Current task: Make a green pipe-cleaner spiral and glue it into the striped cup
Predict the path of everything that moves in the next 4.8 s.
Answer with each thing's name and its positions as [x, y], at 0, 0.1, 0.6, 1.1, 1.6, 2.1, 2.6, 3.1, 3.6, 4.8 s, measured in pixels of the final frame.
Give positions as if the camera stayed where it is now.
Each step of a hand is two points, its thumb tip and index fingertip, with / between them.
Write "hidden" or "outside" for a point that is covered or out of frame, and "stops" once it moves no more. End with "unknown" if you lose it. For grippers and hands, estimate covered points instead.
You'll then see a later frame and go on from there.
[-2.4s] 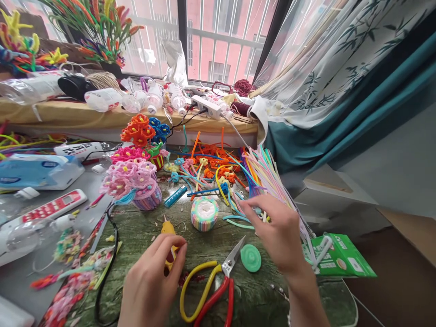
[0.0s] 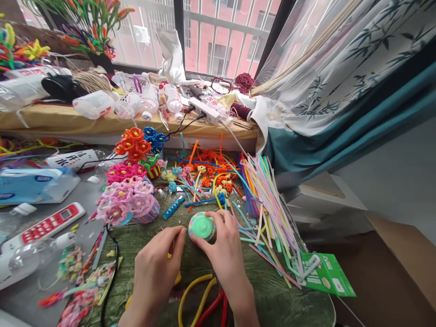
striped pastel pipe-cleaner cup: [202, 231] [202, 229] [202, 226] [202, 229] [203, 228] [202, 227] [206, 226] [208, 229] [207, 220] [204, 230]
green pipe-cleaner spiral: [202, 226] [202, 225] [203, 221] [203, 223] [204, 225] [202, 224] [208, 224] [208, 224] [202, 238] [202, 227]
left hand: [184, 233]/[186, 235] [186, 232]/[189, 230] [193, 242]/[203, 225] [187, 238]/[194, 222] [193, 242]/[200, 228] [194, 241]/[199, 228] [205, 229]/[209, 219] [207, 229]/[211, 217] [205, 224]/[207, 230] [199, 218]/[203, 217]
right hand: [200, 233]/[206, 215] [203, 235]/[209, 215] [208, 246]/[204, 227] [213, 245]/[214, 225] [202, 241]/[210, 214] [201, 242]/[207, 221] [200, 239]/[215, 215] [201, 241]/[210, 217] [211, 234]/[208, 238] [203, 240]/[208, 223]

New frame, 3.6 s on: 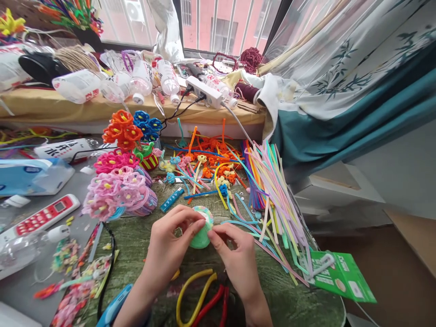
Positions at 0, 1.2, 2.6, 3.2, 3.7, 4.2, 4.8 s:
striped pastel pipe-cleaner cup: [204, 217] [202, 227] [196, 226] stops
green pipe-cleaner spiral: [199, 236] [200, 223] stops
left hand: [202, 222]/[204, 227] [196, 213]/[201, 212] [194, 230]/[195, 220] [195, 230]/[200, 221] [195, 230]/[200, 218] [196, 229]/[198, 234] [191, 234]/[194, 226]
right hand: [209, 232]/[206, 236] [201, 237]/[206, 219] [204, 231]/[198, 217] [204, 230]/[197, 216] [208, 232]/[198, 225] [203, 243]/[200, 217] [204, 241]/[200, 217]

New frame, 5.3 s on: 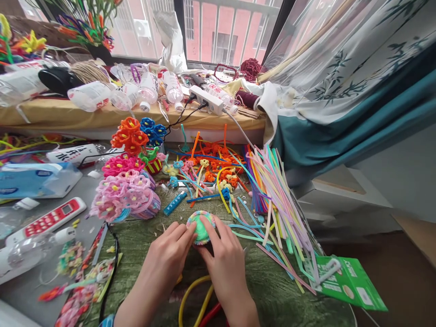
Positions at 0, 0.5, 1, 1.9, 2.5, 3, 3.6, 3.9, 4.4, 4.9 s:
striped pastel pipe-cleaner cup: [201, 230] [203, 228] [202, 227] [207, 228] [208, 231] [206, 234] [208, 230] [207, 232] [208, 230] [211, 229]
green pipe-cleaner spiral: [200, 226] [202, 225] [202, 223] [205, 224] [202, 227] [196, 229] [183, 236] [185, 240] [182, 239] [175, 236]
left hand: [196, 236]/[197, 232] [199, 235]/[195, 238] [198, 232]/[190, 241] [202, 235]/[212, 231] [198, 237]/[204, 226] [183, 244]/[197, 231] [181, 240]/[178, 231] [180, 240]/[180, 231] [177, 238]/[178, 229] [172, 240]/[168, 231]
right hand: [205, 244]/[200, 218] [204, 243]/[203, 218] [204, 243]/[205, 224] [195, 240]/[207, 213] [201, 239]/[209, 215] [202, 244]/[209, 218] [201, 241]/[218, 218] [197, 244]/[215, 220] [199, 240]/[218, 217] [202, 238]/[219, 218]

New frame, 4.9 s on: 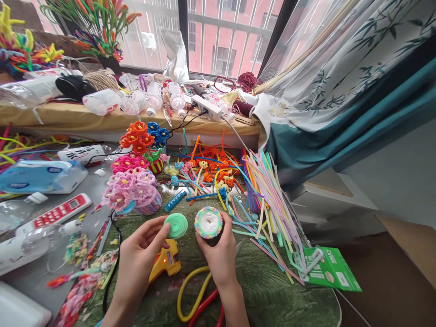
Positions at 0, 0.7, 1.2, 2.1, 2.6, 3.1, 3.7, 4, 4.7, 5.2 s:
green pipe-cleaner spiral: [176, 225] [207, 257] [213, 230] [206, 217] [223, 219] [225, 217] [226, 218] [225, 221] [225, 226] [231, 229]
left hand: [174, 227]/[170, 222] [207, 254]/[202, 258] [183, 244]/[185, 244] [197, 228]/[197, 219] [198, 213]/[197, 219] [195, 214]/[196, 224] [197, 215]/[197, 220] [195, 214]/[196, 219] [157, 272]/[156, 256] [148, 280]/[154, 263]
right hand: [200, 231]/[216, 213] [208, 255]/[203, 262] [219, 223]/[215, 231] [214, 209]/[212, 211] [216, 213]/[213, 208] [218, 211]/[212, 211] [220, 213]/[213, 212] [222, 213]/[217, 213] [229, 229]/[224, 226] [238, 228]/[232, 230]

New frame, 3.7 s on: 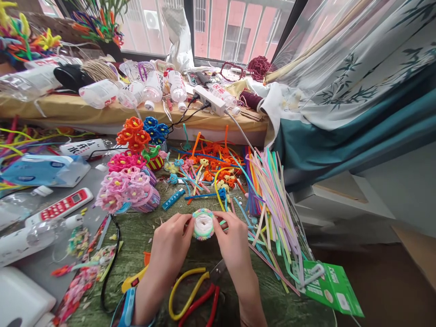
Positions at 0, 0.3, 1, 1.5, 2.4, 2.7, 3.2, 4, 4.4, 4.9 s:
green pipe-cleaner spiral: [222, 223] [222, 225] [221, 229] [226, 235] [224, 232] hidden hidden hidden hidden hidden
yellow hot glue gun: hidden hidden [157, 263] [156, 268] [180, 234] [182, 234] [178, 233] [177, 246] [183, 250] [180, 239]
left hand: [192, 219]/[193, 222] [189, 219]/[191, 222] [152, 271]/[152, 254] [142, 279]/[149, 261] [175, 249]/[172, 263] [176, 250]/[172, 264] [172, 250]/[160, 275] [170, 265]/[153, 295] [177, 269]/[176, 281] [177, 258]/[175, 275]
right hand: [216, 217]/[210, 216] [218, 218]/[213, 216] [226, 233]/[221, 229] [233, 236]/[228, 237] [220, 233]/[222, 214] [201, 239]/[208, 208] [203, 234]/[211, 211] [212, 227]/[220, 208] [212, 230]/[217, 209] [208, 231]/[214, 210]

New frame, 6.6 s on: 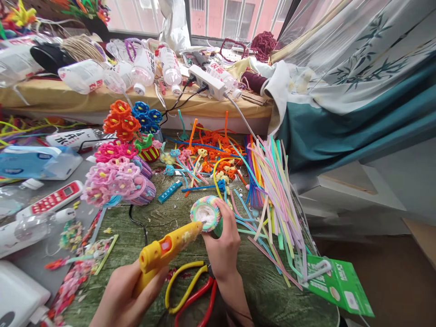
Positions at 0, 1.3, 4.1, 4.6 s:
striped pastel pipe-cleaner cup: [206, 214] [202, 216] [193, 223] [193, 223]
left hand: [170, 266]/[161, 279] [165, 267]/[161, 281] [164, 261]/[174, 246] [165, 265]/[175, 255]

